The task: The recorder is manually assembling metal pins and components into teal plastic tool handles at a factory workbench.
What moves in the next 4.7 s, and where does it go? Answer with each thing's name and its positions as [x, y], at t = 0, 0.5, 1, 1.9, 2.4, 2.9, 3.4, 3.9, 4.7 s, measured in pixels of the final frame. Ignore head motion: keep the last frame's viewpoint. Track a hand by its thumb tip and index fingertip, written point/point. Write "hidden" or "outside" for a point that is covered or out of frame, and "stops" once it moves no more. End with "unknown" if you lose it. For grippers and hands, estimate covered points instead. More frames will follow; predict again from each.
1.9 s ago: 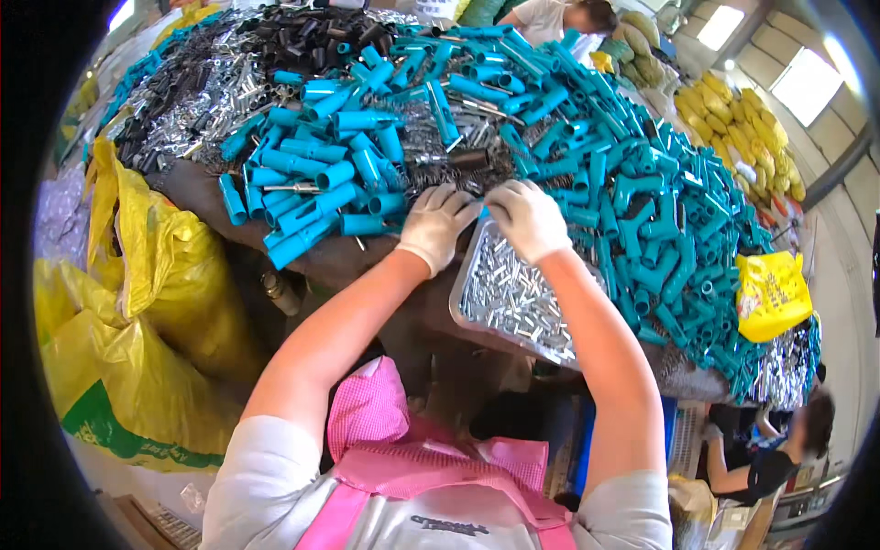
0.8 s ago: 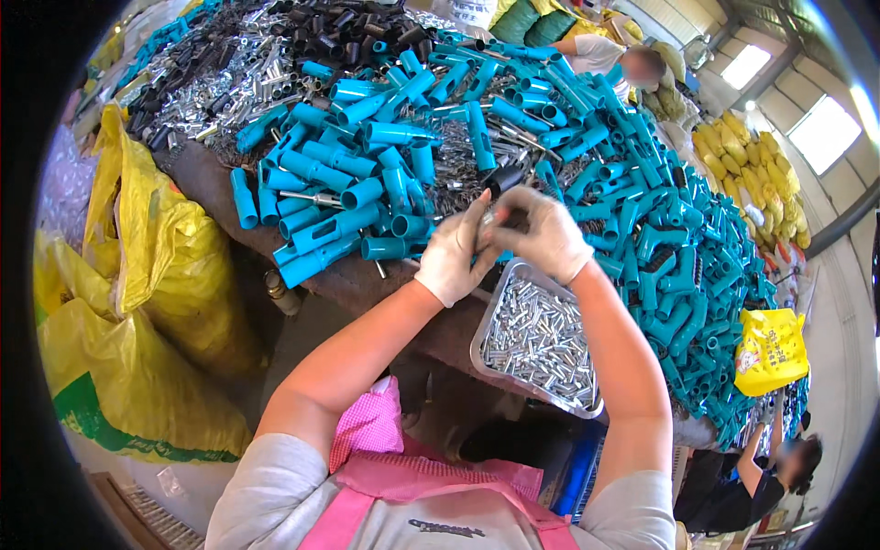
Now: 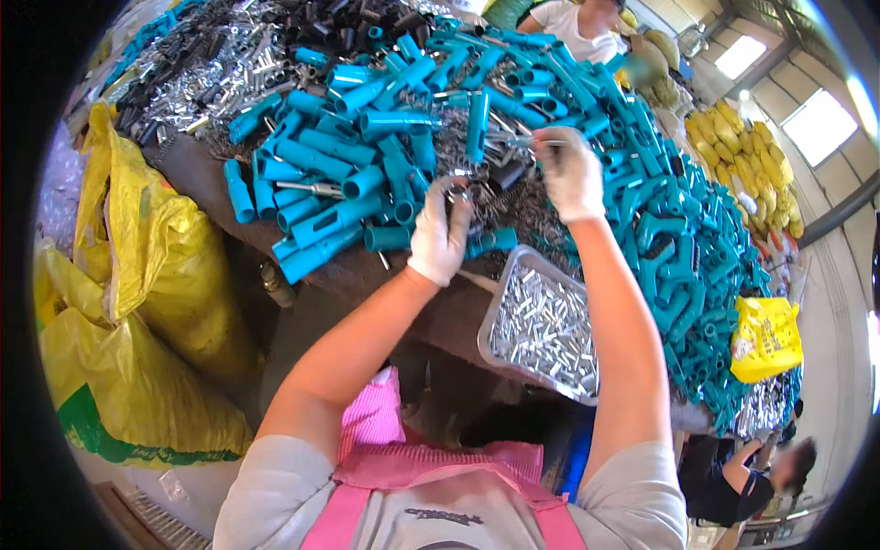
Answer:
slotted steel tube: [455, 194] [462, 320] [502, 416] [487, 428] [494, 432] [520, 441] [505, 447] [499, 458] [490, 459]
thin metal rod with spring: hidden hidden hidden hidden hidden [619, 423] [565, 443] [552, 452] [546, 458]
left hand: [462, 202]/[457, 182] [431, 289]/[445, 281] [509, 406]/[523, 402] [489, 421]/[493, 412] [496, 428]/[499, 421] [527, 434]/[525, 428] [502, 446]/[508, 439] [496, 461]/[507, 454] [496, 460]/[507, 454]
right hand: [538, 150]/[540, 144] [545, 364]/[543, 353] [551, 418]/[537, 405] [579, 449]/[581, 451] [569, 438]/[569, 445] [611, 453]/[612, 446] [575, 449]/[576, 440] [553, 457]/[549, 449] [553, 461]/[547, 455]

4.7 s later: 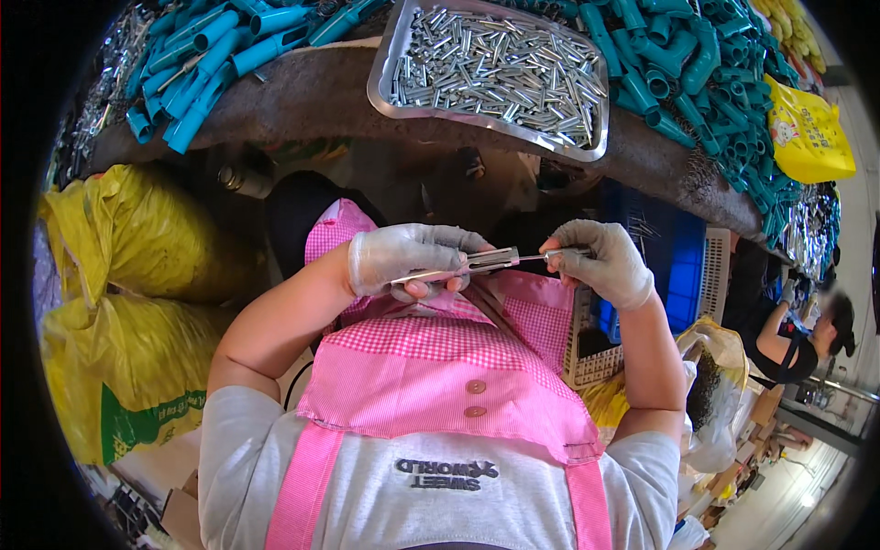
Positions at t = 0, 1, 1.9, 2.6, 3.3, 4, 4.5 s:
slotted steel tube: [461, 267] [469, 268] [451, 266] [396, 221] [353, 189] [360, 176] [360, 175]
thin metal rod with spring: [545, 256] [538, 253] [509, 241] [446, 177] hidden hidden hidden
left hand: [463, 265]/[488, 257] [469, 273]/[497, 258] [452, 256]/[472, 250] [391, 206]/[413, 198] [347, 189]/[358, 168] [349, 169]/[363, 150] [349, 169]/[362, 150]
right hand: [554, 259]/[546, 251] [529, 265]/[524, 253] [515, 238]/[503, 235] [450, 173]/[443, 177] [514, 3]/outside outside [551, 20]/[548, 1]

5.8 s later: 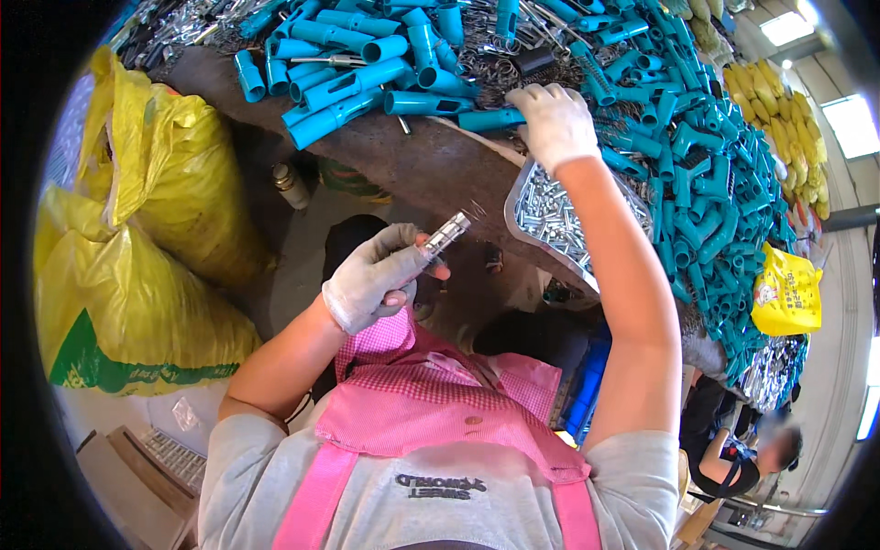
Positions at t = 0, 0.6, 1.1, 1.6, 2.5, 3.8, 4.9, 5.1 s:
slotted steel tube: [430, 246] [440, 253] [446, 270] [467, 334] hidden hidden [437, 320] [430, 319]
thin metal rod with spring: [472, 214] [479, 216] [497, 240] hidden hidden hidden hidden hidden
teal slotted plastic barrel: [492, 120] [501, 124] [570, 229] [530, 331] [510, 294] [515, 290] [459, 248] [456, 241]
small steel pin: hidden hidden hidden hidden [576, 225] [508, 304] hidden hidden
left hand: [420, 252]/[423, 242] [430, 253]/[434, 244] [438, 267]/[445, 264] [500, 310]/[501, 321] [490, 288]/[502, 289] [489, 303]/[498, 281] [440, 243]/[462, 248] [439, 228]/[468, 246]
right hand: [525, 123]/[513, 98] [525, 117]/[520, 96] [590, 231]/[587, 213] [568, 306]/[542, 306] [578, 235]/[579, 226] [519, 307]/[511, 272] [552, 179]/[552, 167] [539, 182]/[541, 176]

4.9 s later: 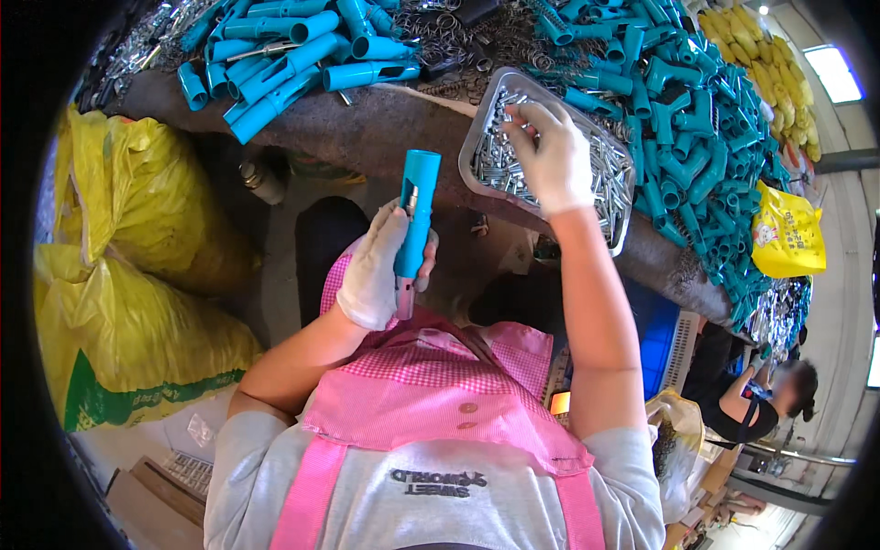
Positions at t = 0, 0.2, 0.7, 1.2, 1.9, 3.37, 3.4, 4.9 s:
slotted steel tube: [406, 294] [399, 294] [418, 293] [411, 290] [402, 286] [400, 315] [400, 315] hidden
teal slotted plastic barrel: [415, 214] [413, 208] [435, 203] [455, 201] [420, 193] [441, 221] [441, 221] [404, 199]
black grip sleeve: [477, 8] [477, 8] [477, 8] [477, 8] [477, 8] [477, 8] [477, 8] [536, 72]
small steel pin: hidden hidden [517, 130] [456, 218] hidden hidden hidden hidden
small steel pin: hidden hidden hidden hidden [504, 125] [461, 229] [464, 227] hidden
left hand: [396, 212]/[423, 214] [395, 197]/[430, 211] [412, 192]/[448, 207] [437, 207]/[457, 191] [412, 186]/[432, 193] [425, 205]/[476, 202] [425, 205]/[476, 201] [397, 226]/[401, 202]
right hand: [513, 127]/[512, 115] [501, 134]/[503, 127] [524, 133]/[528, 127] [456, 219]/[466, 219] [506, 131]/[508, 123] [467, 236]/[465, 230] [467, 237]/[465, 231] [572, 59]/[550, 68]

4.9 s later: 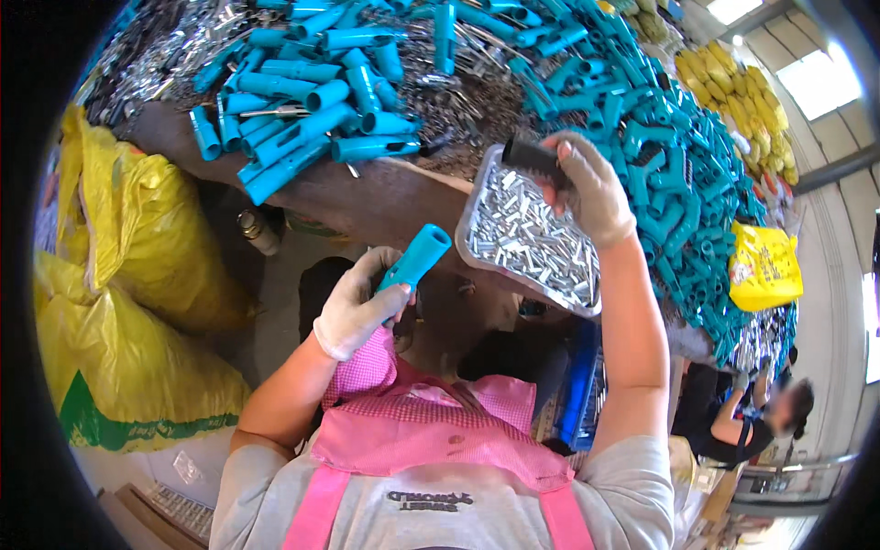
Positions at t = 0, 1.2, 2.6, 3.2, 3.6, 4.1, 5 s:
teal slotted plastic barrel: [411, 267] [489, 320] [399, 264] [419, 256] [458, 304] [462, 303] [426, 423]
black grip sleeve: [533, 157] [566, 329] [404, 261] [426, 251] [475, 301] [477, 300] [452, 429]
dark coil spring: hidden hidden hidden [522, 185] [518, 288] [500, 271] hidden
teal pistol-grip handle: hidden hidden hidden hidden [678, 154] [653, 147] [521, 435]
left hand: [405, 292]/[408, 270] [467, 337]/[477, 308] [419, 288]/[404, 260] [439, 282]/[420, 248] [474, 328]/[475, 281] [478, 325]/[470, 292] [435, 448]/[452, 428]
right hand: [564, 144]/[544, 149] [566, 336]/[559, 310] [444, 166]/[443, 166] [521, 178]/[511, 169] [519, 297]/[508, 283] [651, 177]/[640, 159] [520, 420]/[508, 403]

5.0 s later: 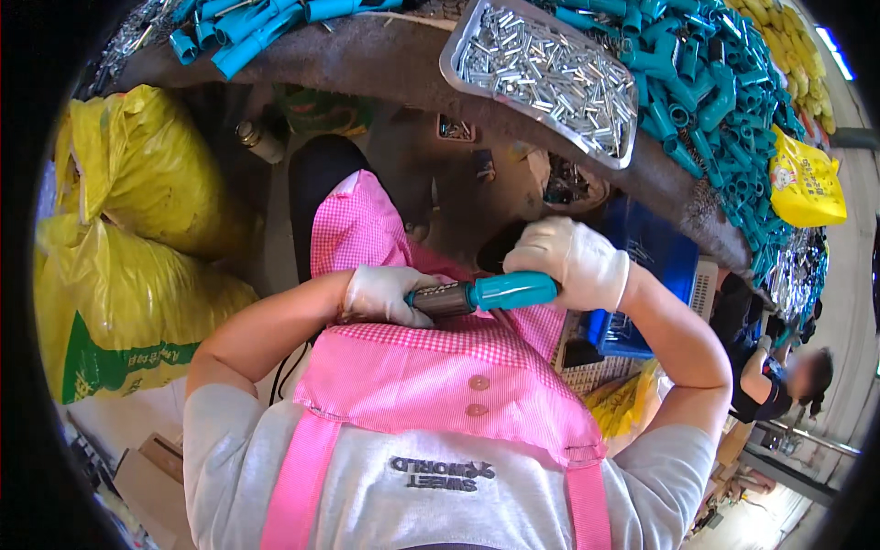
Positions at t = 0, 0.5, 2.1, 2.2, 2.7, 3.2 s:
slotted steel tube: hidden [321, 240] [343, 176] [328, 114] outside outside
teal slotted plastic barrel: [419, 300] hidden hidden hidden [422, 17] [400, 45]
black grip sleeve: [443, 300] [444, 253] [451, 216] [456, 188] [456, 106] [401, 95]
teal pistol-grip handle: [520, 289] [530, 284] [604, 229] [609, 229] [609, 162] [453, 102]
teal pistol-grip handle: hidden hidden [667, 63] [667, 63] [667, 63] [659, 18]
left hand: [432, 332]/[455, 309] [420, 267]/[422, 234] [407, 211]/[433, 185] [418, 161]/[445, 156] [448, 21]/[452, 10] [379, 17]/[410, 13]
right hand: [533, 295]/[517, 270] [515, 271]/[491, 286] [511, 255]/[523, 199] [521, 213]/[491, 200] [475, 196]/[463, 139] [639, 43]/[646, 41]

